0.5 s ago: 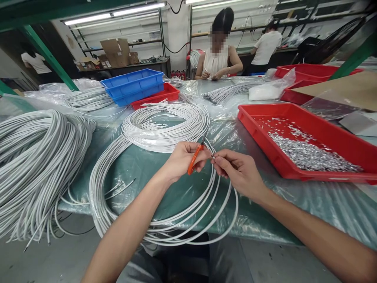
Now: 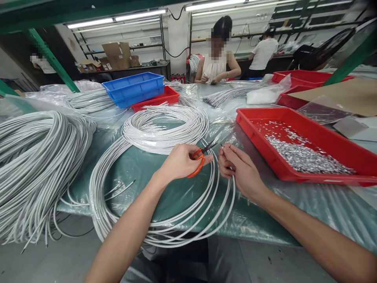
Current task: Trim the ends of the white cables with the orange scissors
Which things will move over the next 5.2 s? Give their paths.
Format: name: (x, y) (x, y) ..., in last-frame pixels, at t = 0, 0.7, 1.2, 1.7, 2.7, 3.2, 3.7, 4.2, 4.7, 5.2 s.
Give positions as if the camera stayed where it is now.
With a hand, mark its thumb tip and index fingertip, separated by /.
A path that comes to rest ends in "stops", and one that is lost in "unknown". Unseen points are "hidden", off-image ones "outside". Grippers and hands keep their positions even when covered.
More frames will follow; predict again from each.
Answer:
orange-handled scissors: (202, 154) (205, 159) (205, 159) (205, 160) (204, 156) (205, 152) (207, 159) (206, 158) (204, 156) (204, 165)
white cable: (229, 214) (229, 214) (229, 213) (230, 212) (230, 211) (234, 216) (232, 219) stops
left hand: (211, 160)/(191, 161) (216, 165)/(193, 166) (217, 164)/(193, 165) (218, 166)/(198, 172) (219, 159)/(205, 166) (218, 159)/(212, 160) (203, 166)/(199, 167) (206, 166)/(206, 165) (206, 165)/(205, 167) (202, 172)/(198, 175)
right hand: (221, 146)/(222, 157) (219, 151)/(215, 157) (219, 151)/(216, 159) (218, 150)/(219, 162) (223, 148)/(219, 152) (215, 156)/(212, 164) (214, 162)/(209, 162) (214, 161)/(209, 162) (214, 162)/(209, 164) (210, 167)/(205, 171)

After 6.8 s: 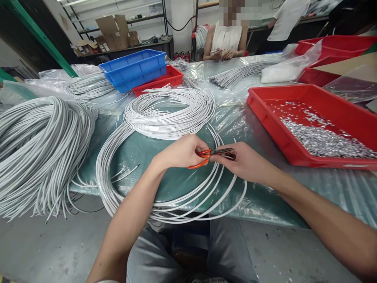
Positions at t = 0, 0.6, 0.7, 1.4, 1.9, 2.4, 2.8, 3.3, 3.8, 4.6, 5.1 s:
orange-handled scissors: (209, 154) (207, 153) (207, 152) (208, 153) (207, 152) (207, 151) (205, 147) (206, 140) (208, 138) stops
left hand: (200, 159)/(201, 164) (201, 161)/(202, 165) (201, 160)/(203, 164) (204, 160)/(203, 164) (198, 160)/(202, 166) (202, 160)/(203, 163) (208, 158)/(206, 159) (220, 150)/(215, 149) (226, 147)/(215, 149) (227, 146)/(219, 145) (220, 146)/(216, 146)
right hand: (211, 156)/(209, 162) (211, 159)/(206, 162) (212, 157)/(208, 160) (211, 156)/(211, 163) (210, 157)/(209, 164) (211, 157)/(208, 161) (214, 151)/(214, 156) (219, 143)/(220, 155) (220, 144)/(224, 160) (221, 140)/(225, 156) (221, 143)/(224, 156)

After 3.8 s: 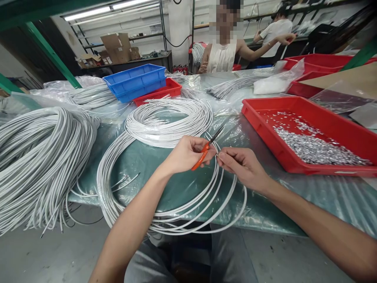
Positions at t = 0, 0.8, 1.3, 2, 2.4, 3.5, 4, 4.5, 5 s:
orange-handled scissors: (207, 147) (208, 146) (206, 146) (206, 146) (206, 145) (197, 143) (200, 144) (198, 145) (195, 141)
white cable: (240, 214) (241, 211) (240, 212) (239, 211) (240, 210) (245, 223) (250, 238) (273, 236) (273, 236)
left hand: (224, 156)/(214, 158) (225, 155)/(218, 154) (219, 155)/(215, 154) (219, 155)/(214, 152) (221, 153)/(216, 153) (195, 149)/(191, 152) (196, 150)/(196, 153) (196, 150)/(194, 153) (194, 143)/(189, 147)
right hand: (218, 153)/(223, 169) (219, 150)/(224, 164) (219, 152)/(223, 164) (218, 148)/(216, 162) (219, 147)/(223, 163) (285, 161)/(290, 168) (247, 172)/(269, 186) (219, 159)/(238, 168) (211, 144)/(221, 154)

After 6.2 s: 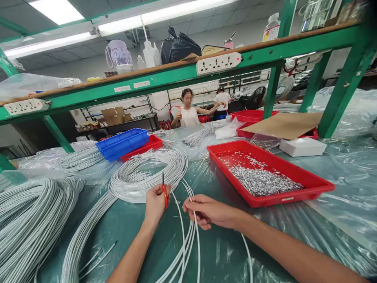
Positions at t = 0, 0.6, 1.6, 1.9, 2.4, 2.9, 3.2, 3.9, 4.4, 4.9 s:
orange-handled scissors: (164, 191) (173, 193) (181, 205) stops
white cable: (199, 255) (197, 251) (198, 246) (198, 244) (195, 248) (196, 249) (196, 243) (195, 243) (195, 243) (196, 240)
left hand: (173, 183)/(168, 193) (182, 191)/(179, 199) (190, 212)/(176, 216) (190, 212)/(182, 217) (188, 213)/(174, 217) (188, 212)/(179, 219) (190, 211)/(179, 221) (190, 208)/(175, 215) stops
right hand: (183, 203)/(187, 212) (184, 196)/(185, 203) (190, 196)/(194, 209) (189, 196)/(193, 209) (187, 195)/(188, 205) (187, 196)/(190, 205) (190, 196)/(188, 199) (190, 190)/(193, 201) (189, 191)/(192, 200) (188, 193)/(194, 204)

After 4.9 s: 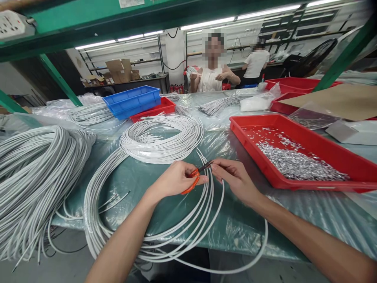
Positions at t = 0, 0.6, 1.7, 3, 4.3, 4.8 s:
white cable: (217, 212) (216, 214) (217, 215) (218, 224) stops
left hand: (210, 182)/(189, 184) (209, 179)/(188, 184) (211, 181)/(194, 189) (205, 174)/(201, 174) (210, 178)/(204, 175) (203, 179)/(200, 177)
right hand: (211, 164)/(214, 176) (209, 163)/(207, 172) (213, 164)/(212, 168) (203, 173)/(206, 182) (204, 175)/(210, 182) (205, 175)/(213, 183)

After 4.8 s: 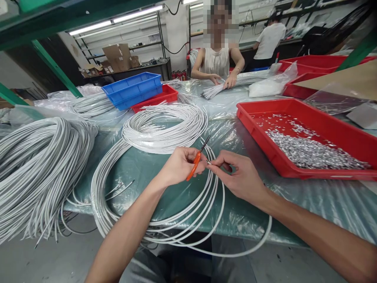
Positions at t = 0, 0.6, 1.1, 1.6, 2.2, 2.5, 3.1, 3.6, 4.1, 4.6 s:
orange-handled scissors: (199, 156) (198, 156) (197, 155) (197, 156) (198, 155) (198, 155) (198, 155) (187, 153) (189, 153) (186, 149)
left hand: (208, 168)/(204, 166) (202, 167)/(204, 165) (202, 165)/(206, 163) (203, 164)/(203, 164) (204, 164)/(204, 164) (203, 165)/(204, 164) (207, 165)/(205, 164) (186, 157)/(187, 160) (191, 157)/(183, 160) (189, 151)/(185, 156)
right hand: (210, 163)/(217, 172) (207, 162)/(208, 170) (207, 162)/(207, 168) (205, 164)/(207, 165) (207, 161)/(208, 170) (207, 163)/(208, 172) (207, 162)/(211, 174) (218, 156)/(219, 164) (212, 158)/(213, 166) (209, 160)/(207, 168)

